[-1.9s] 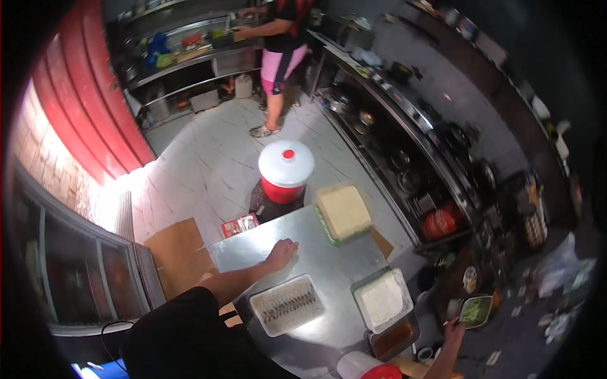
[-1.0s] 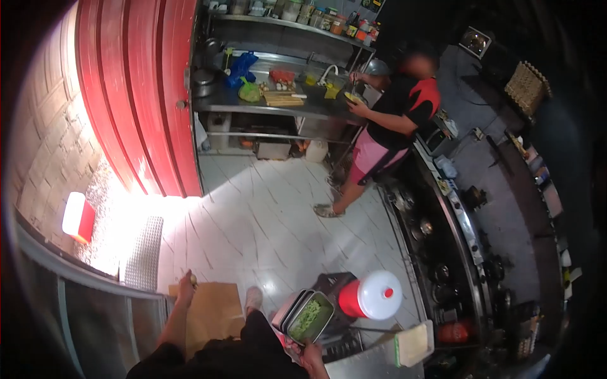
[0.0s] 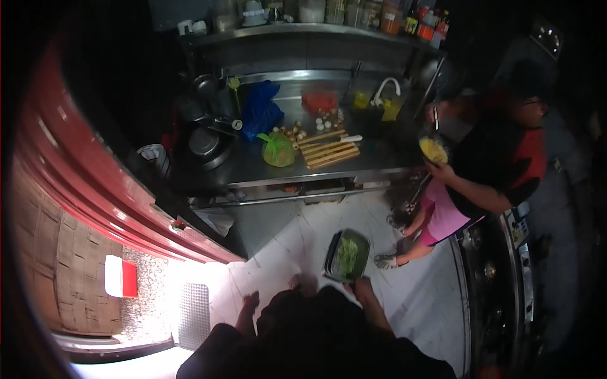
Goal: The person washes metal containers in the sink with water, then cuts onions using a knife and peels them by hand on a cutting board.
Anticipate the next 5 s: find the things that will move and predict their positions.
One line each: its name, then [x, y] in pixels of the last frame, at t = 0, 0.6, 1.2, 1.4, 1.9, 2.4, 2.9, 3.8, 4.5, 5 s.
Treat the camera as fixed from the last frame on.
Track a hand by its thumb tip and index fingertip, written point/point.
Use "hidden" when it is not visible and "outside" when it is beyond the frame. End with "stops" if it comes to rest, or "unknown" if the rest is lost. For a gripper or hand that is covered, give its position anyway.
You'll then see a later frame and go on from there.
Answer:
metal container (chopped green vegetables): [348, 256] [319, 118] [301, 93] [301, 94] [301, 94] [300, 97] [310, 82] [332, 146] [328, 136] [328, 136]
metal container (chopped white onion): hidden hidden hidden hidden hidden hidden [303, 92] [305, 85] [279, 83] [278, 88]
left hand: [262, 294]/[259, 289] [274, 243]/[277, 246] [277, 222]/[288, 226] [276, 175]/[280, 182] [286, 142]/[285, 143] [271, 136]/[271, 137] [284, 114]/[285, 118] [295, 94]/[293, 100] [264, 97]/[262, 101] [262, 104]/[258, 108]
right hand: [352, 274]/[348, 284] [329, 125]/[327, 128] [309, 97]/[307, 100] [327, 115]/[329, 109] [333, 127]/[335, 122] [306, 103]/[312, 107] [317, 88]/[315, 91] [334, 152]/[331, 152] [313, 110]/[314, 111] [314, 99]/[310, 102]

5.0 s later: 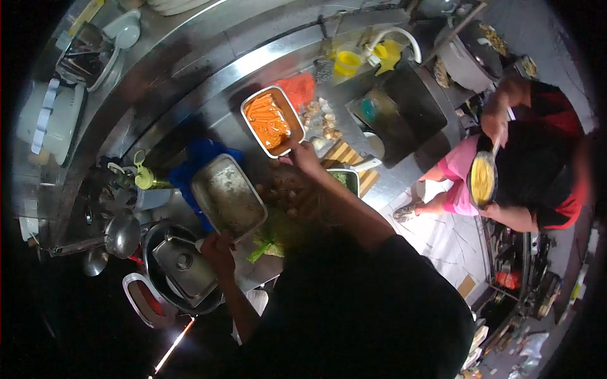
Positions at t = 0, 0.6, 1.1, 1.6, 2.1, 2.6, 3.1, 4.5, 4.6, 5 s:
metal container (chopped green vegetables): [343, 184] [343, 184] [343, 184] [343, 184] [343, 184] [343, 184] [369, 211] [492, 164] [496, 153] [495, 111]
metal container (chopped white onion): [229, 197] [309, 200] [303, 198] [294, 200] [257, 211] [273, 201] [335, 189] [472, 144] [489, 136] [504, 126]
metal container of carrot strips: [272, 121] [407, 201] [401, 201] [381, 171] [256, 122] stops
left hand: [223, 234]/[224, 243] [280, 220]/[280, 225] [276, 219]/[273, 223] [276, 226]/[272, 229] [249, 245]/[245, 253] [261, 229]/[260, 235] [304, 208]/[306, 211] [449, 169]/[448, 167] [469, 158]/[468, 154] [495, 147]/[493, 144]
right hand: [290, 138]/[284, 142] [393, 214]/[385, 217] [390, 216]/[383, 217] [384, 193]/[375, 198] [268, 128]/[263, 127] [342, 215]/[339, 211] [377, 243]/[373, 234] [489, 176]/[490, 175] [495, 165]/[496, 163] [498, 117]/[495, 117]

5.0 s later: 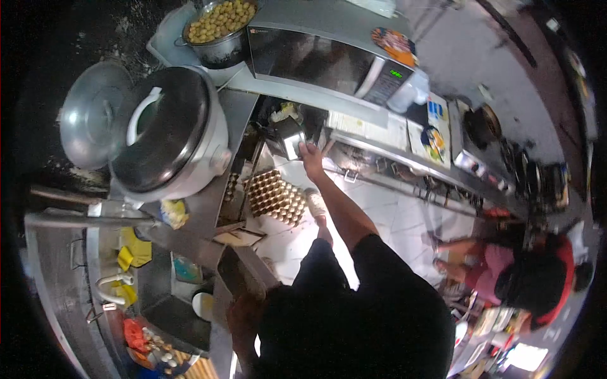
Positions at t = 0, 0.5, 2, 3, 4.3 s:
metal container (chopped green vegetables): [290, 136] [283, 131] hidden [192, 334] [158, 351]
metal container (chopped white onion): [241, 275] [294, 241] [296, 310] [281, 369] [243, 251]
left hand: [260, 304]/[254, 301] [316, 258]/[312, 255] [321, 310]/[319, 317] [294, 362]/[298, 365] [246, 303]/[242, 295]
right hand: [299, 142]/[296, 145] [298, 110]/[292, 111] [303, 157]/[297, 158] [199, 347]/[198, 349] [279, 263]/[273, 259]

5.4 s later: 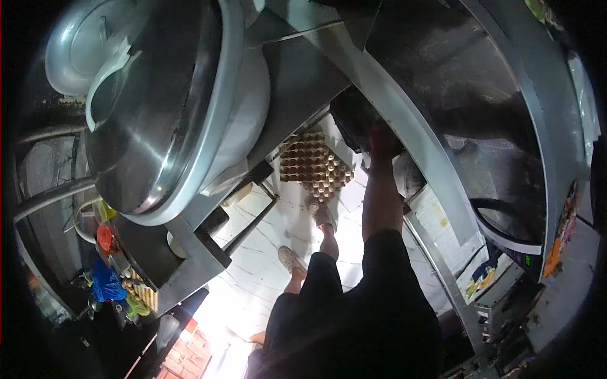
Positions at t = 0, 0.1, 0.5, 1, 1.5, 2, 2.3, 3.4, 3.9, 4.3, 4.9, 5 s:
metal container (chopped green vegetables): [118, 262] [118, 262] [118, 262] [118, 262] [118, 262] [118, 262] [118, 262] [119, 264] [123, 258] [141, 241] [148, 234] [145, 234]
metal container (chopped white onion): [358, 123] [359, 121] [363, 133] [193, 291] [143, 296] [151, 256] [144, 240] [171, 210] [160, 214] [130, 220] [123, 210] [135, 206]
white faucet handle: [109, 201] [109, 201] [109, 201] [109, 201] [109, 201] [109, 201] [103, 212] [106, 207] stops
left hand: [267, 347]/[267, 347] [268, 348]/[267, 347] [265, 341]/[265, 339] [244, 330]/[248, 329] [148, 324]/[156, 315] [146, 281]/[156, 281] [143, 265]/[139, 260] [127, 268]/[136, 267] [128, 270]/[133, 273] [148, 255]/[150, 254] [155, 251]/[157, 249] [154, 252]/[156, 249]
right hand: [372, 119]/[376, 112] [378, 120]/[379, 113] [356, 166]/[360, 166] [212, 327]/[212, 316] [153, 325]/[150, 324] [108, 198]/[109, 201] [99, 214]/[102, 207] [173, 233]/[177, 221] [155, 219]/[158, 214] [125, 223]/[111, 215] [122, 216]/[111, 203] [132, 209]/[127, 193]

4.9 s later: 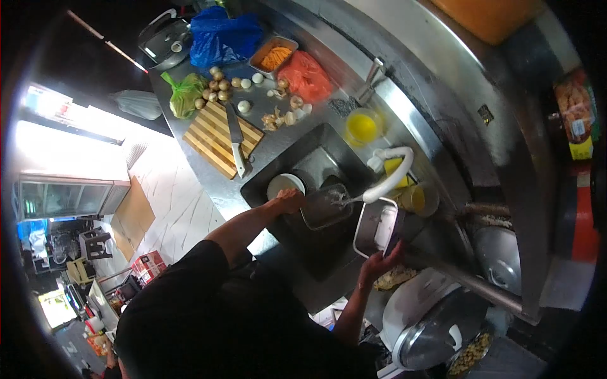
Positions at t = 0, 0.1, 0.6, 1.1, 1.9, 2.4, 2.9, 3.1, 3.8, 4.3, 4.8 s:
metal container (chopped green vegetables): [325, 206] [325, 199] [321, 195] [305, 210] [291, 176] [248, 162] [250, 128] [266, 136] [246, 114] [246, 114] [243, 106]
metal container (chopped white onion): [378, 228] [371, 228] [360, 224] [352, 205] [334, 222] [315, 202] [292, 121] [276, 113] [271, 108] [236, 127] [251, 174]
small unpeeled onion: hidden hidden hidden hidden hidden hidden hidden hidden hidden [228, 162] [234, 198]
left hand: [299, 203]/[299, 201] [298, 200]/[298, 198] [294, 197]/[294, 195] [288, 202]/[285, 201] [271, 186]/[275, 181] [239, 170]/[238, 171] [264, 147]/[270, 159] [265, 142]/[273, 152] [266, 133]/[266, 127] [215, 144]/[221, 149] [217, 184]/[230, 186]
right hand: [382, 251]/[399, 239] [379, 249]/[394, 242] [351, 242]/[360, 237] [339, 224]/[349, 216] [323, 247]/[319, 239] [309, 229]/[304, 217] [305, 137]/[312, 126] [305, 141]/[313, 131] [381, 165]/[379, 167] [382, 164]/[375, 155] [273, 140]/[278, 136]

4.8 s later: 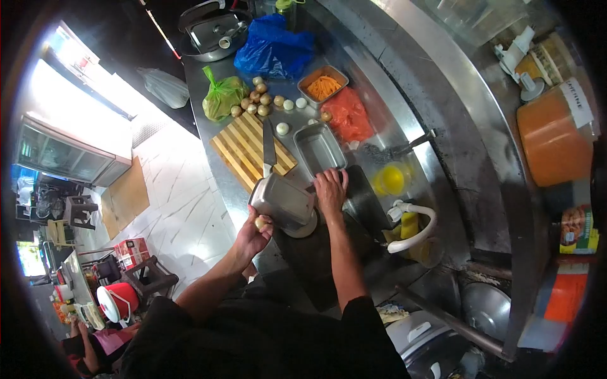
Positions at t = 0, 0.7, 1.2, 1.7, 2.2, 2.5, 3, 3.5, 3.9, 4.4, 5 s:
metal container (chopped green vegetables): [320, 150] [333, 256] [337, 224] [343, 158] [313, 146] [306, 141] [322, 145] stops
metal container (chopped white onion): [283, 202] [287, 181] [320, 151] stops
white-handled kitchen knife: [268, 150] [268, 150] [268, 150] [268, 150] [268, 150] [268, 150] [266, 150] [270, 151] [252, 163] stops
small unpeeled onion: [263, 223] [261, 209] hidden hidden hidden [175, 239] [155, 210] [131, 190] [183, 152] [237, 142] [241, 144]
left hand: [247, 205]/[260, 210] [256, 191]/[264, 196] [300, 176]/[309, 169] [203, 210]/[207, 216] [165, 219]/[170, 217] [169, 232]/[177, 234] [153, 199]/[159, 195] [124, 184]/[133, 183] [184, 152]/[185, 148] [239, 144]/[235, 138] [243, 144]/[238, 142]
right hand: [316, 177]/[322, 175] [363, 257]/[356, 251] [326, 246]/[333, 248] [319, 174]/[326, 175] [281, 146]/[285, 151] [269, 141]/[278, 133] [251, 172]/[261, 162] [259, 178]/[270, 175] [243, 185]/[251, 177] [247, 186]/[253, 180] [251, 188]/[257, 181]

